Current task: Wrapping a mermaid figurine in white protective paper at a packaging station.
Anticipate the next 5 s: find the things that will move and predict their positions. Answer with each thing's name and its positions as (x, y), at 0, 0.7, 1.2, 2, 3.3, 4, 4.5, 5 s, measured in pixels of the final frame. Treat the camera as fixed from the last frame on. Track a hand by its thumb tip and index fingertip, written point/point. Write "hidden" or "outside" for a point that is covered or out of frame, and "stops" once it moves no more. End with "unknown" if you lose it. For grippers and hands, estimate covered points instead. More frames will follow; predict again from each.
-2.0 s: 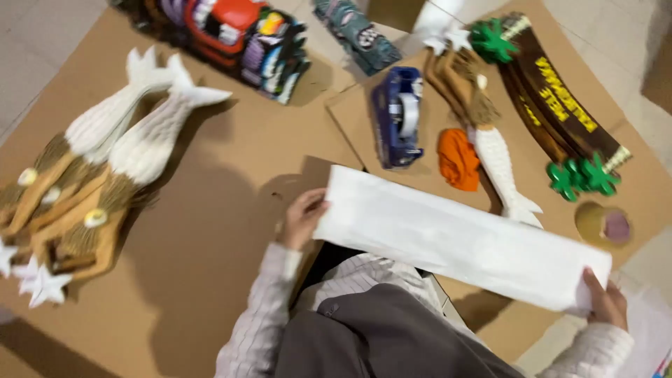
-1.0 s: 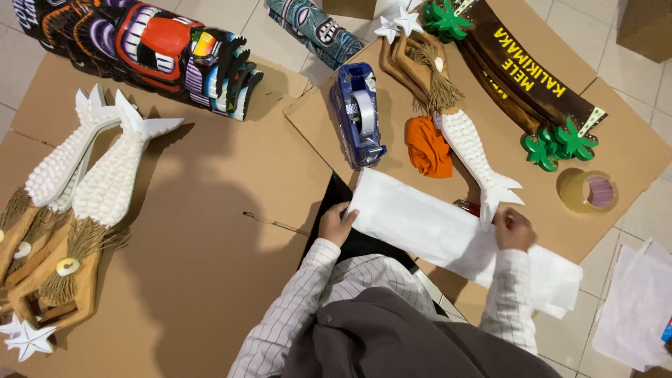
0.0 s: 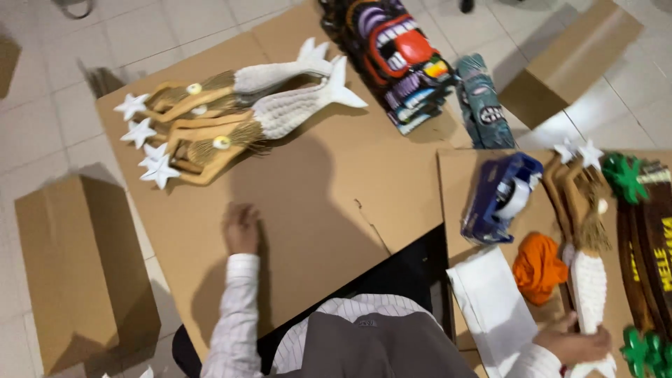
white wrapping paper sheet: hidden outside outside outside (243, 275) (244, 255) (256, 254) (250, 254)
left hand: (254, 211)/(251, 208) (147, 355)/(130, 353) outside outside (241, 336)/(224, 324) (189, 300)/(162, 281) (208, 305)/(174, 295) (183, 320)/(156, 302)
right hand: (577, 313)/(600, 327) (439, 257)/(446, 245) (167, 331)/(168, 320) outside (351, 231)/(354, 219) (362, 226)/(359, 206) (383, 170)/(388, 149) (347, 201)/(346, 175)

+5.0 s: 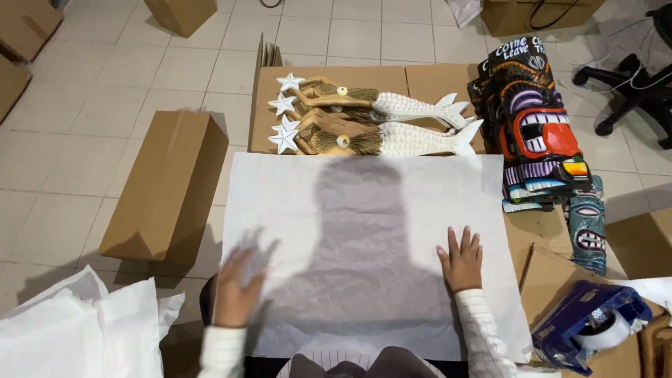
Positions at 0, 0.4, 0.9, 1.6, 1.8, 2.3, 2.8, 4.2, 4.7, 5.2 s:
white wrapping paper sheet: (362, 257) (362, 257) (362, 257) (362, 257) (362, 257) (373, 241) (366, 234) stops
wooden mermaid figurine with white tail and star: (378, 139) (378, 139) (379, 140) (397, 193) (400, 219) (388, 236) (379, 232) (373, 228) stops
left hand: (268, 274)/(254, 247) (333, 287)/(304, 241) (334, 285)/(304, 240) (335, 270)/(299, 226) (327, 261)/(273, 231) (246, 276)/(218, 269) (331, 296)/(292, 268) (286, 252)/(259, 229) (268, 233)/(257, 221) (268, 229)/(259, 224)
right hand: (439, 251)/(451, 227) (436, 195)/(440, 182) (403, 141)/(402, 125) (426, 193)/(415, 170) (422, 218)/(410, 196) (404, 241)/(398, 214) (396, 251)/(393, 221) (474, 251)/(489, 248) stops

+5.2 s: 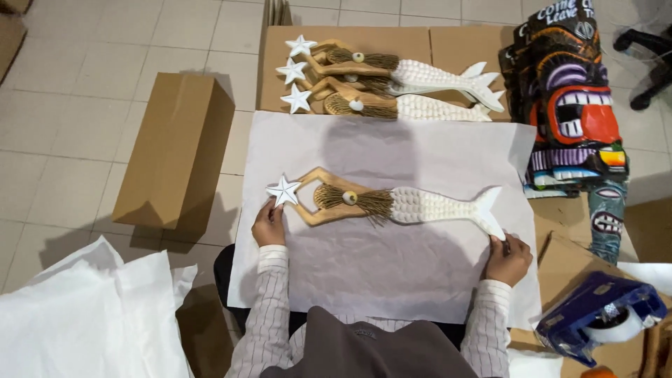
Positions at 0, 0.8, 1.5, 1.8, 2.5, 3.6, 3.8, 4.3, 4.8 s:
left hand: (280, 205)/(271, 199) (345, 216)/(322, 189) (335, 218)/(298, 195) (332, 216)/(299, 193) (331, 214)/(297, 191) (326, 222)/(296, 200) (325, 222)/(295, 200) (255, 222)/(222, 216) (274, 225)/(275, 216)
right hand: (492, 236)/(506, 236) (452, 222)/(471, 206) (477, 223)/(497, 214) (478, 216)/(496, 210) (478, 214)/(496, 208) (476, 214)/(493, 205) (477, 216)/(494, 204) (416, 222)/(424, 202) (387, 228)/(390, 207)

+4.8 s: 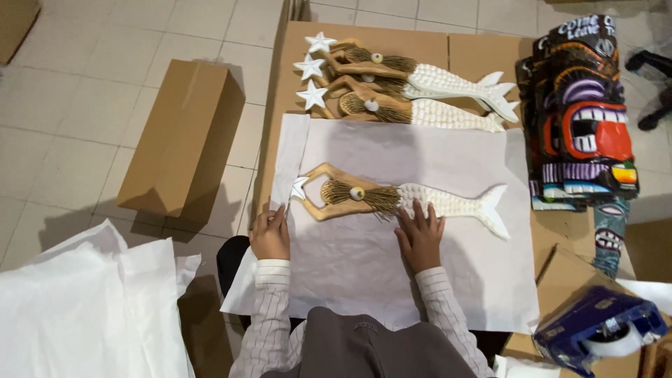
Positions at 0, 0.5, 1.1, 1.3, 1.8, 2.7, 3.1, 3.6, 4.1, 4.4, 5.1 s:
white wrapping paper sheet: (394, 220) (394, 219) (396, 227) (392, 227) (392, 225) (404, 238) (398, 220) (397, 216) (408, 214) (411, 211) (399, 207)
left hand: (282, 218)/(283, 209) (315, 241)/(307, 225) (264, 259)/(248, 241) (248, 264)/(233, 244) (240, 262)/(231, 248) (280, 272)/(285, 250) (246, 300)/(243, 288) (255, 309)/(267, 288) (265, 295)/(249, 287) (280, 296)/(279, 299) (268, 290)/(272, 291)
right hand: (394, 229)/(399, 208) (400, 228)/(403, 208) (482, 225)/(503, 218) (488, 229)/(503, 222) (485, 229)/(500, 221) (261, 153)/(289, 125) (299, 151)/(307, 149) (301, 126)/(306, 126) (293, 119)/(296, 118) (287, 116)/(292, 116) (278, 157)/(285, 135)

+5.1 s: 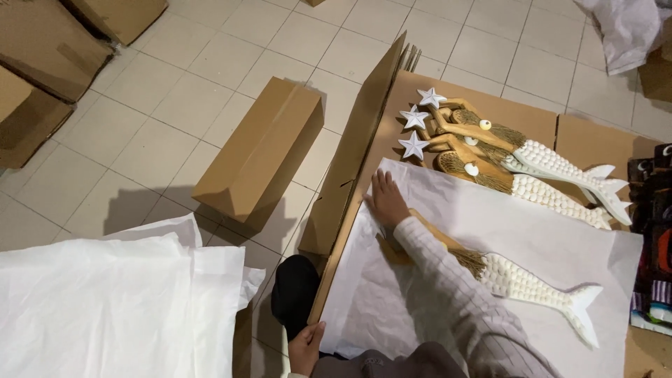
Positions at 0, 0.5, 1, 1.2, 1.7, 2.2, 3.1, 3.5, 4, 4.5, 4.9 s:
white wrapping paper sheet: (483, 278) (486, 280) (489, 285) (488, 280) (485, 281) (486, 291) (483, 296) (449, 295) (438, 278) (432, 276) (440, 271)
left hand: (322, 324)/(323, 325) (313, 327)/(313, 325) (311, 326)/(314, 323) (325, 326)/(323, 331) (321, 327)/(313, 335) (355, 285)/(350, 256) (383, 277)/(368, 243) (398, 278)/(389, 250) (533, 313)/(534, 299) (567, 293)/(578, 279) (575, 294)/(599, 277)
right hand: (364, 193)/(373, 173) (366, 181)/(375, 158) (366, 180)/(374, 157) (369, 179)/(382, 155) (367, 186)/(383, 167) (366, 214)/(370, 192) (451, 248)/(453, 229) outside outside outside outside

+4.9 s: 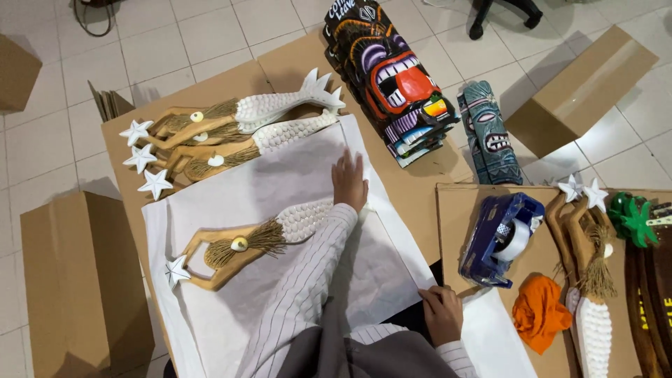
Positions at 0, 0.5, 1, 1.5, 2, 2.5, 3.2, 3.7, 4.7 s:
white wrapping paper sheet: (278, 247) (280, 242) (279, 242) (278, 242) (280, 244) (280, 242) (284, 259) (283, 260) (287, 257)
left hand: (363, 180)/(361, 158) (369, 157)/(355, 140) (375, 160)/(357, 140) (380, 164)/(359, 141) (383, 166)/(359, 140) (381, 175)/(360, 140) (160, 334)/(149, 320) (203, 282)/(174, 265) (169, 332)/(164, 310)
right hand: (423, 296)/(421, 290) (418, 298)/(415, 293) (429, 281)/(433, 287) (377, 237)/(401, 216) (424, 286)/(432, 272) (424, 274)/(433, 268) (377, 236)/(381, 208) (363, 227)/(371, 198) (409, 229)/(400, 218)

